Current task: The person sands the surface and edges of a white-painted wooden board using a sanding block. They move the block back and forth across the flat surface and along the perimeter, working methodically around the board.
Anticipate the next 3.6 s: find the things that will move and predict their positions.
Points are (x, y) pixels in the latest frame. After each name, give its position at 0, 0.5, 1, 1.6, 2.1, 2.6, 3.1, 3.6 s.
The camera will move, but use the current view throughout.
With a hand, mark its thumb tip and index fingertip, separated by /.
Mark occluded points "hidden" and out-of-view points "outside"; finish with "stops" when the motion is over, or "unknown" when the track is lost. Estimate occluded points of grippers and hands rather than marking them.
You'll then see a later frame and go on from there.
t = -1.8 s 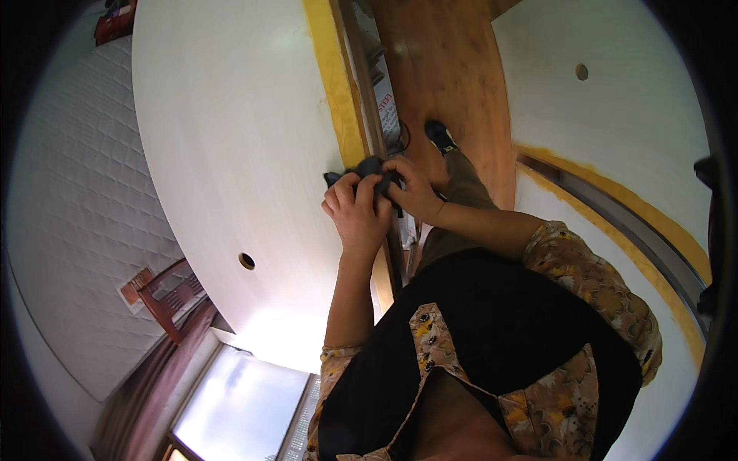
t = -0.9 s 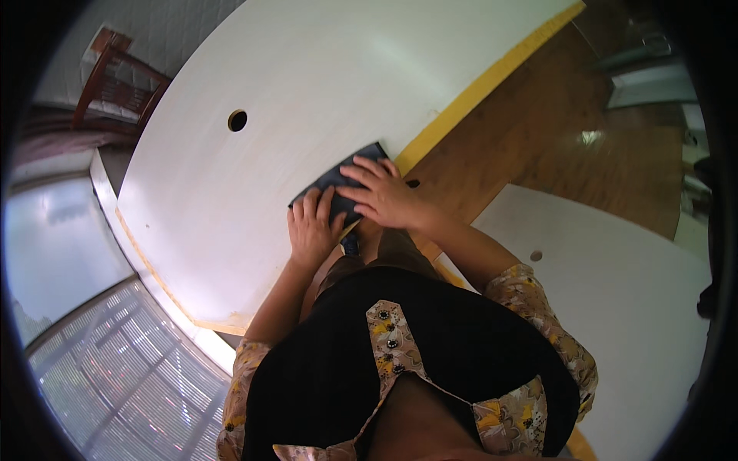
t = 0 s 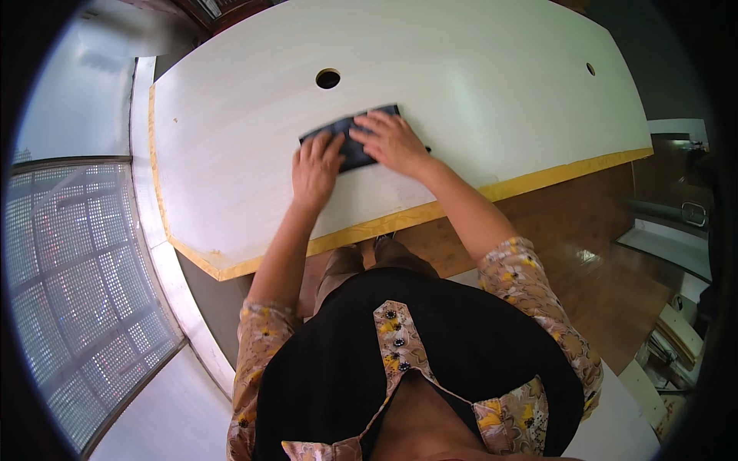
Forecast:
dark blue-gray folded cloth: (351, 141) (317, 183) (292, 117) (280, 144) (296, 219) (251, 138) (283, 249) (272, 189)
left hand: (339, 160)/(339, 136) (304, 203)/(301, 177) (276, 132)/(279, 115) (270, 164)/(266, 142) (284, 237)/(282, 214) (240, 151)/(236, 136) (271, 261)/(271, 251) (257, 200)/(259, 189)
right hand: (365, 150)/(352, 132) (331, 192)/(312, 174) (306, 126)/(293, 108) (296, 154)/(280, 134) (308, 233)/(287, 208) (264, 139)/(251, 126) (292, 251)/(275, 243) (281, 192)/(265, 184)

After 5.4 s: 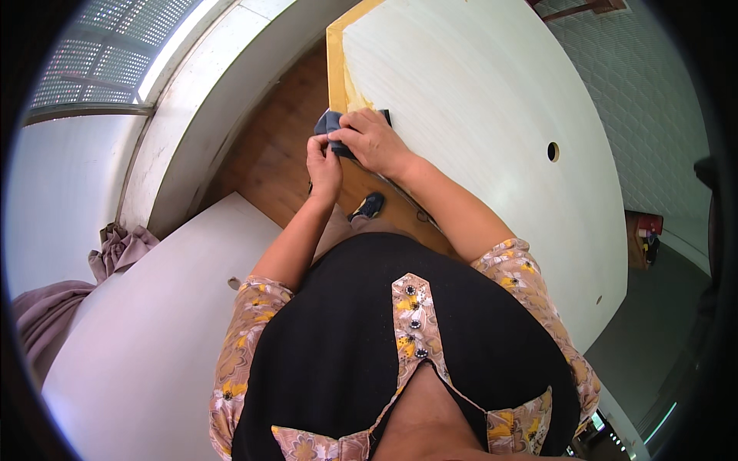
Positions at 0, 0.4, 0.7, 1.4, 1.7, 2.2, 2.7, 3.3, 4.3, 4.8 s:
dark blue-gray folded cloth: (341, 131) (342, 74) (358, 41) (363, 50) (358, 106) (424, 35) (401, 90) (436, 39) (450, 52) (470, 56)
left hand: (332, 140)/(329, 137) (326, 83)/(326, 80) (340, 47)/(340, 44) (342, 64)/(343, 58) (338, 110)/(341, 101) (398, 29)/(414, 23) (375, 73)/(396, 70) (424, 37)/(443, 24) (435, 43)/(456, 41) (456, 46)/(472, 42)
right hand: (344, 142)/(335, 139) (343, 80)/(335, 74) (350, 50)/(346, 39) (366, 54)/(356, 42) (364, 110)/(354, 95) (430, 39)/(425, 31) (403, 100)/(407, 79) (443, 60)/(443, 44) (451, 69)/(456, 52) (473, 71)/(479, 56)

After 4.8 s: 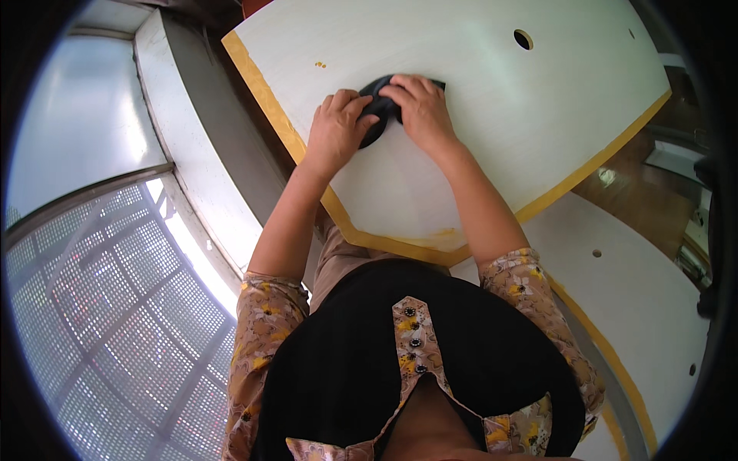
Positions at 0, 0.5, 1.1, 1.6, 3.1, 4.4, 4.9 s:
dark blue-gray folded cloth: (383, 106) (375, 109) (382, 99) (381, 96) (343, 74) (298, 61) (398, 93)
left hand: (370, 120)/(367, 100) (328, 71)/(330, 61) (339, 51)/(335, 46) (334, 47)/(333, 42) (323, 92)/(339, 67) (291, 54)/(297, 43) (383, 90)/(402, 73)
right hand: (400, 106)/(383, 94) (402, 94)/(384, 95) (413, 88)/(397, 86) (408, 87)/(394, 85) (354, 99)/(347, 72) (297, 90)/(302, 61) (396, 116)/(407, 86)

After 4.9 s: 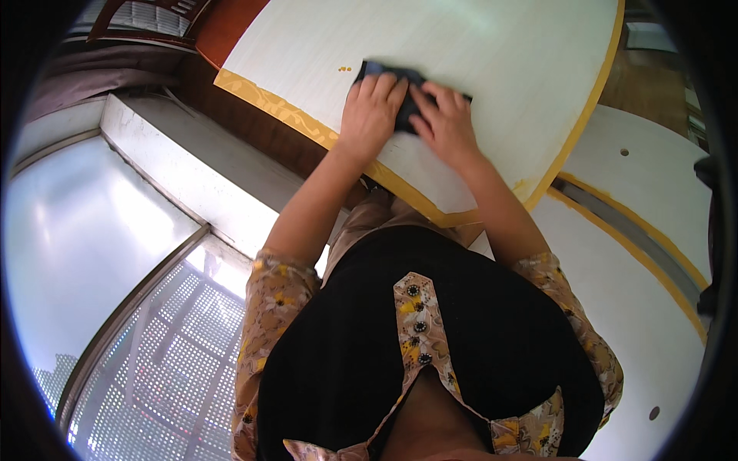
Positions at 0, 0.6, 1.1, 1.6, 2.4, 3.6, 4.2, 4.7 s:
dark blue-gray folded cloth: (406, 100) (414, 145) (436, 99) (472, 71) (469, 71) (424, 121) (458, 118) (521, 82)
left hand: (393, 103)/(403, 82) (399, 144)/(410, 120) (420, 108)/(432, 81) (458, 82)/(472, 58) (454, 72)/(471, 58) (405, 131)/(431, 111) (440, 121)/(461, 107) (502, 86)/(520, 73)
right hand: (411, 120)/(410, 91) (420, 163)/(418, 130) (442, 119)/(440, 94) (476, 90)/(476, 72) (464, 90)/(476, 72) (422, 146)/(427, 123) (459, 137)/(462, 120) (521, 99)/(521, 82)

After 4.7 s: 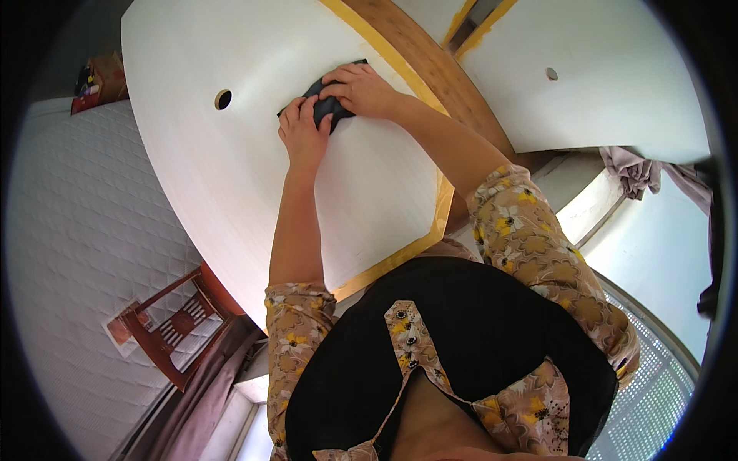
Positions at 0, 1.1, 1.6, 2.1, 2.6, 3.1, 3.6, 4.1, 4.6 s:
dark blue-gray folded cloth: (325, 100) (394, 158) (357, 157) (346, 217) (359, 130) (334, 172) (313, 129) (288, 198) (366, 104)
left hand: (329, 119)/(315, 100) (389, 175)/(383, 151) (359, 179)/(347, 154) (351, 229)/(339, 206) (359, 149)/(349, 123) (340, 187)/(326, 161) (311, 144)/(298, 121) (297, 211)/(279, 192) (360, 124)/(355, 97)
right hand: (342, 103)/(325, 101) (413, 160)/(395, 152) (379, 163)/(359, 157) (368, 223)/(351, 218) (377, 139)/(358, 129) (357, 175)/(338, 169) (328, 139)/(309, 127) (310, 203)/(291, 197) (381, 120)/(365, 100)

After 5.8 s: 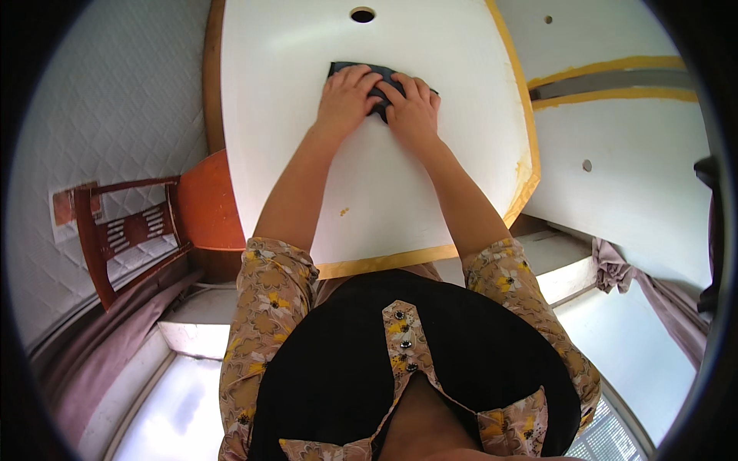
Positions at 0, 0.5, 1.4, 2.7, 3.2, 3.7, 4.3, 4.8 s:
dark blue-gray folded cloth: (381, 90) (289, 192) (283, 231) (283, 263) (295, 254) (324, 254) (366, 175) (363, 211)
left hand: (372, 100)/(375, 77) (292, 202)/(280, 179) (288, 240)/(273, 220) (284, 268)/(273, 265) (306, 264)/(296, 267) (329, 266)/(321, 265) (361, 197)/(361, 180) (361, 224)/(351, 197)
right hand: (390, 108)/(378, 86) (306, 200)/(290, 191) (298, 231)/(283, 227) (300, 260)/(286, 260) (309, 255)/(296, 263) (330, 248)/(316, 252) (389, 175)/(372, 168) (388, 209)/(368, 203)

